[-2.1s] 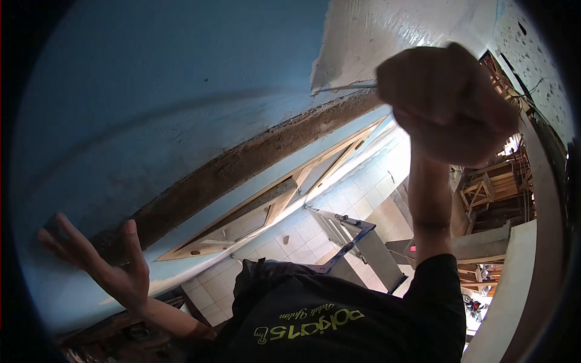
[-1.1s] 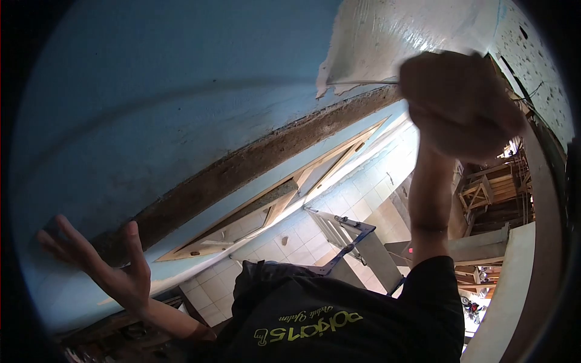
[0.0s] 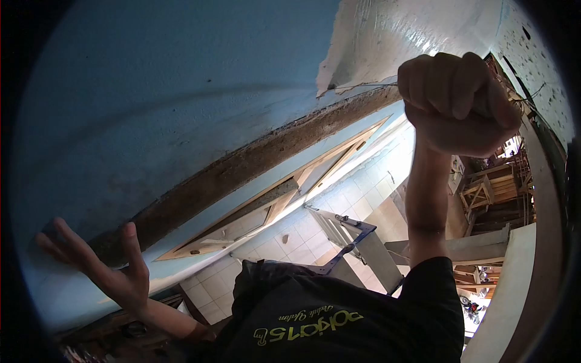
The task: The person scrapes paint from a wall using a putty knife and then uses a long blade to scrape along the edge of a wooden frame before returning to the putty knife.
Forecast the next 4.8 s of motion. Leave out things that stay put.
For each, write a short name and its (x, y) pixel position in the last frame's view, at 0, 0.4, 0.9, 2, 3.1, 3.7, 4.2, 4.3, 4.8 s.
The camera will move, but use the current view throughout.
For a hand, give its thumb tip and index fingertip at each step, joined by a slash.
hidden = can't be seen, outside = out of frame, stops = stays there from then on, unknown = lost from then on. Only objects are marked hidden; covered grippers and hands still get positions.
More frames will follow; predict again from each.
metal putty knife: (389, 84) (410, 80) (392, 85) (388, 86) (378, 88) (364, 91) (383, 82) stops
right hand: (525, 111)/(469, 116) (530, 106)/(478, 115) (503, 89)/(464, 111) (527, 129)/(470, 122) (517, 114)/(467, 127) (489, 106)/(443, 129) (522, 121)/(460, 122) (536, 111)/(473, 121) (492, 71)/(459, 104)

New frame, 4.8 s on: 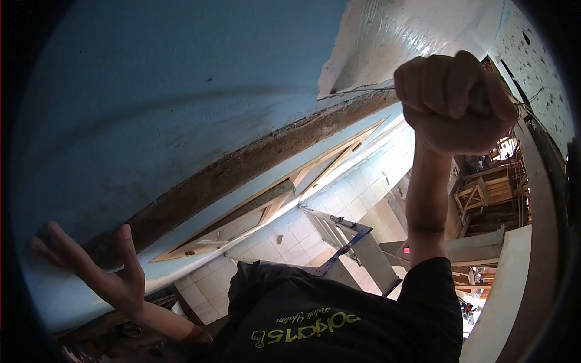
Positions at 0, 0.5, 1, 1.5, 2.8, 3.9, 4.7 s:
metal putty knife: (386, 88) (408, 92) (407, 88) (372, 92) (374, 93) (379, 90) (383, 94)
right hand: (498, 79)/(463, 110) (518, 115)/(475, 122) (524, 114)/(473, 129) (507, 109)/(454, 131) (433, 84)/(433, 114) (437, 80)/(442, 122) (466, 104)/(464, 140)

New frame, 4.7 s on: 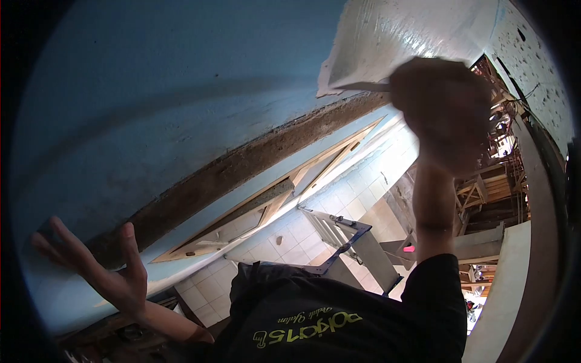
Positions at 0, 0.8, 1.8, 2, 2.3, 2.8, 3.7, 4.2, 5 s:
metal putty knife: (379, 87) (379, 85) (356, 86) (362, 84) (377, 80) (392, 77) (404, 75) (389, 79) (368, 210)
right hand: (458, 94)/(458, 129) (405, 91)/(393, 72) (440, 75)/(446, 109) (446, 68)/(446, 107) (439, 68)/(435, 107) (454, 67)/(457, 104) (444, 82)/(444, 92) (427, 82)/(436, 102) (342, 201)/(359, 213)

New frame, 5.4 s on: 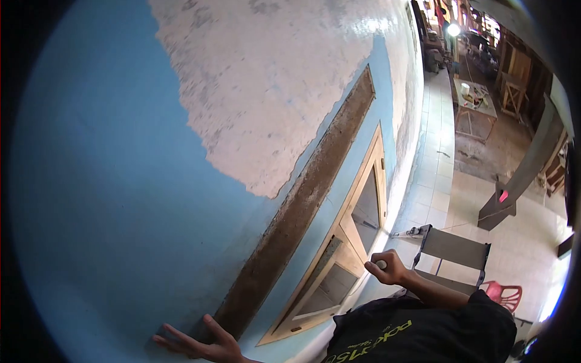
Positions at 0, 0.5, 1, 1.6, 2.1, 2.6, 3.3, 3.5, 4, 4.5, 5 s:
metal putty knife: (379, 265) (383, 265) (383, 262) (369, 282) (375, 276) (377, 256) (360, 183) (320, 177) (270, 190) (284, 210) (277, 213)
left hand: (201, 317)/(164, 326) (204, 314)/(164, 328) (334, 296)/(317, 271) (347, 288)/(342, 281) (335, 279)/(334, 277) (304, 283)/(305, 284) (212, 316)/(213, 312) (219, 314)/(218, 312) (223, 313)/(220, 310) stops
right hand: (366, 265)/(376, 270) (371, 263)/(378, 268) (377, 254)/(381, 260) (386, 273)/(383, 274) (385, 287)/(378, 275) (388, 270)/(381, 255) (374, 210)/(367, 185) (344, 207)/(328, 179) (294, 216)/(277, 203) (304, 228)/(292, 222) (297, 232)/(282, 225)

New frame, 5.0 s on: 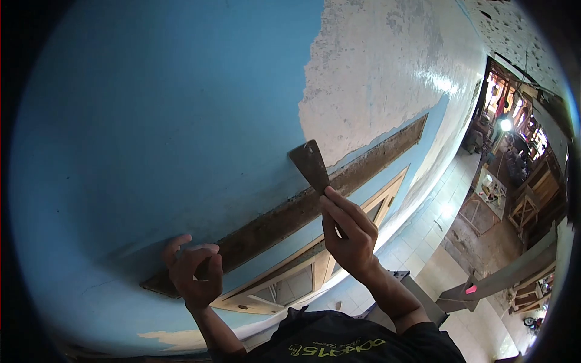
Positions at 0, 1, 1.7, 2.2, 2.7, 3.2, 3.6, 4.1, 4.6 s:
metal putty knife: (322, 186) (317, 201) (316, 187) (315, 193) (313, 204) (317, 202) (318, 199) (321, 206) (322, 194)
right hand: (328, 211)/(324, 198) (325, 226)/(325, 214) (318, 215)/(319, 202) (319, 222)/(320, 208) (319, 226)/(318, 216) (322, 219)/(320, 210) (323, 220)/(320, 208) (326, 225)/(320, 212) (329, 218)/(319, 200)

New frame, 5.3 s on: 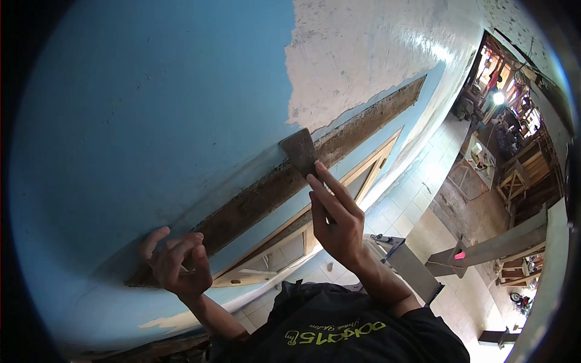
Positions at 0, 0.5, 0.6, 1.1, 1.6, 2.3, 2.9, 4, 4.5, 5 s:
metal putty knife: (310, 171) (307, 164) (307, 163) (303, 175) (304, 169) (299, 164) (300, 151) (293, 120) (296, 140) (306, 152)
right hand: (317, 198)/(309, 180) (315, 194)/(309, 177) (315, 193)/(308, 174) (311, 200)/(301, 183) (312, 195)/(301, 179) (309, 190)/(297, 174) (310, 178)/(296, 161) (308, 157)/(290, 134) (307, 174)/(292, 152) (316, 180)/(303, 163)

